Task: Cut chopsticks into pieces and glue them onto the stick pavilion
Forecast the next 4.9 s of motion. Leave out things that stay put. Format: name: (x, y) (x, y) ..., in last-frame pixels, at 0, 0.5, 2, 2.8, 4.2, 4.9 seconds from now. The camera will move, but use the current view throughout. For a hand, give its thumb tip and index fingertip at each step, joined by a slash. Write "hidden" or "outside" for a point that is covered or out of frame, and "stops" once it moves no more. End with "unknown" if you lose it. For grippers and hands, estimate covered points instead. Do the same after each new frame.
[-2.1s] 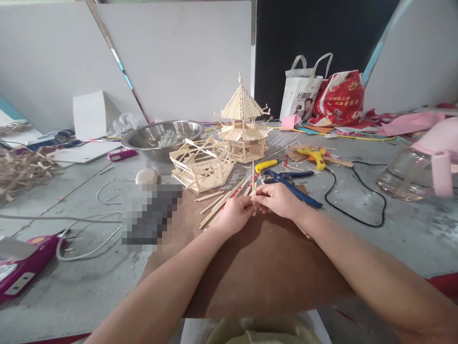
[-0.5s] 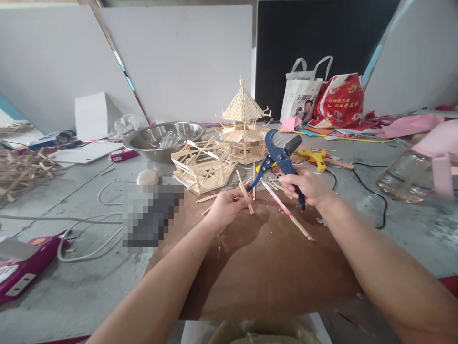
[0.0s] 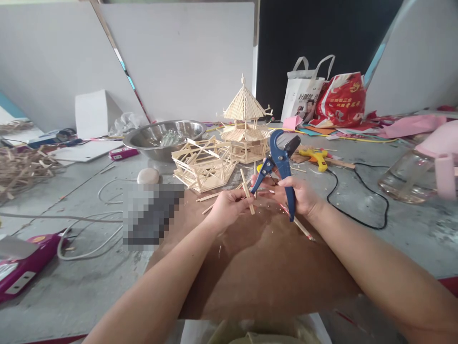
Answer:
blue pipe cutter: (281, 164) (270, 170) (255, 187) stops
short wooden chopstick piece: (248, 192) (239, 181) (243, 185) (244, 185) stops
left hand: (258, 201)/(258, 203) (237, 192)/(235, 203) (238, 196)/(238, 199) (241, 195)/(239, 198) (246, 190)/(243, 184) (248, 187)/(251, 189)
right hand: (279, 185)/(261, 182) (276, 185)/(273, 171) (264, 196)/(268, 188) (266, 197)/(270, 193) (266, 196)/(270, 193) (266, 197)/(261, 183)

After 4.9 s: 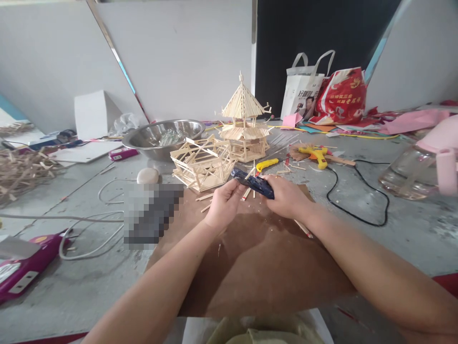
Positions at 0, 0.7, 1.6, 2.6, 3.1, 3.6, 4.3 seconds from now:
left hand: (246, 185)/(249, 188) (252, 190)/(248, 201) (247, 192)/(249, 200) (243, 185)/(247, 187) (247, 190)/(248, 198) (245, 185)/(246, 195) (243, 187)/(243, 196)
right hand: (265, 195)/(259, 182) (266, 198)/(257, 177) (265, 199)/(260, 186) (261, 196)/(260, 191) (265, 197)/(260, 185) (265, 196)/(264, 191) (254, 182)/(267, 205)

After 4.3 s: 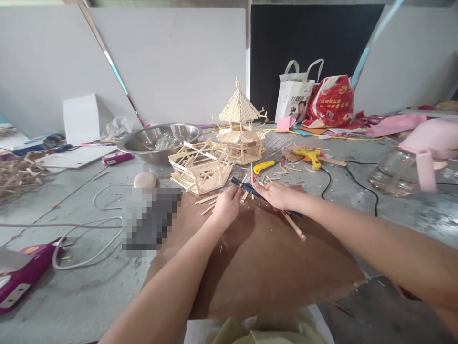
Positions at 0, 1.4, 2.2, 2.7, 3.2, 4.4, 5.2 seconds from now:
blue pipe cutter: (252, 190) (264, 197) (279, 176) (285, 179) stops
short wooden chopstick piece: (240, 188) (241, 192) (230, 192) (239, 188) (236, 187) (243, 203) (236, 187)
long bare wooden chopstick: (252, 175) (252, 175) (252, 175) (257, 178) (256, 181) (262, 198) (268, 203)
left hand: (243, 190)/(243, 198) (243, 193)/(244, 202) (233, 195)/(227, 200) (242, 195)/(240, 204) (240, 188)/(239, 199) (249, 196)/(246, 204) (240, 193)/(243, 187)
right hand: (253, 184)/(265, 206) (254, 181)/(265, 205) (274, 179)/(288, 175) (260, 197)/(253, 197) (261, 200)/(256, 201) (266, 205)/(270, 210) (270, 209)/(274, 212)

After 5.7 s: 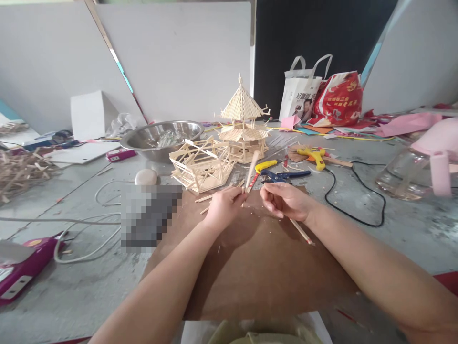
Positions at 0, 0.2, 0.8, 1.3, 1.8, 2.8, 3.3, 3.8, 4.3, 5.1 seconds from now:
blue pipe cutter: (284, 178) (284, 178) (284, 178) (284, 178) (284, 178) (282, 179) (281, 165) (280, 159) (285, 164) (254, 186)
short wooden chopstick piece: (243, 192) (245, 201) (248, 201) (250, 199) (251, 200) (245, 199) (247, 200) (243, 196) (251, 202) hidden
long bare wooden chopstick: (250, 174) (241, 175) (250, 176) (254, 176) (253, 177) (240, 175) (248, 176) (237, 172) (248, 172) (255, 167)
left hand: (246, 195)/(242, 202) (248, 195)/(245, 204) (251, 201)/(249, 209) (254, 204)/(252, 211) (253, 204)/(253, 212) (249, 200)/(249, 208) (249, 202)/(248, 211) (249, 198)/(249, 203) (252, 201)/(251, 210) (235, 193)/(234, 196)
right hand: (265, 185)/(267, 199) (257, 194)/(260, 200) (254, 200)/(250, 197) (253, 197)/(248, 199) (251, 200)/(247, 199) (283, 189)/(288, 184) (286, 176)/(289, 171) (278, 182)/(274, 176) (277, 184)/(266, 176) (265, 197)/(262, 178)

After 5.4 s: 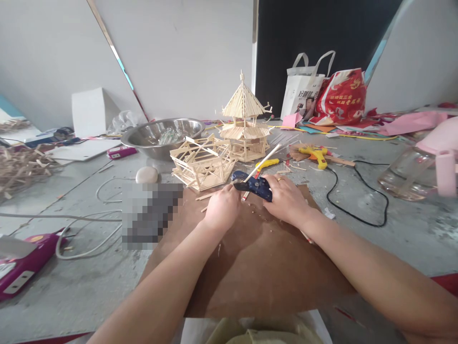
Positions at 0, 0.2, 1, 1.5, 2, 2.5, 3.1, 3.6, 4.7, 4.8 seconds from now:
long bare wooden chopstick: (259, 165) (260, 165) (259, 166) (263, 162) (264, 163) (268, 163) (268, 163) (263, 164) stops
left hand: (236, 193)/(236, 196) (237, 195)/(237, 196) (240, 195)/(238, 196) (231, 187)/(231, 173) (244, 187)/(246, 190) (247, 189)/(250, 194) (249, 187)/(254, 190) (245, 189)/(246, 192) (247, 188)/(246, 197) (247, 186)/(246, 196)
right hand: (266, 196)/(263, 178) (267, 196)/(264, 179) (267, 195)/(268, 188) (270, 193)/(272, 187) (262, 199)/(263, 191) (264, 200)/(259, 183) (265, 200)/(262, 188) (265, 200)/(263, 193) stops

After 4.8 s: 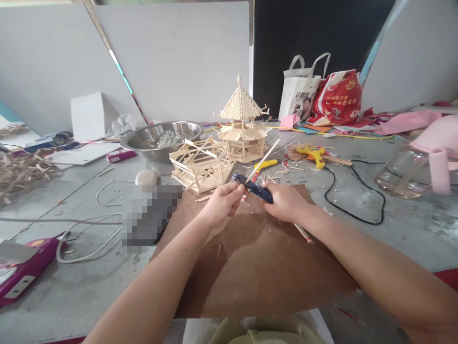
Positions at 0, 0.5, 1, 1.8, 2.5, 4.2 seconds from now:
blue pipe cutter: (255, 188) (252, 186) (256, 188) (254, 190) (261, 201) (270, 193)
long bare wooden chopstick: (259, 165) (255, 163) (262, 162) (254, 168) (251, 183) (236, 194)
left hand: (245, 187)/(245, 197) (241, 186)/(243, 188) (246, 189)/(246, 198) (245, 188)/(246, 197) (246, 198)/(244, 204) (240, 185)/(242, 190)
right hand: (265, 200)/(262, 195) (252, 200)/(260, 193) (257, 199)/(260, 189) (253, 199)/(263, 200) (252, 190)/(267, 211) unknown

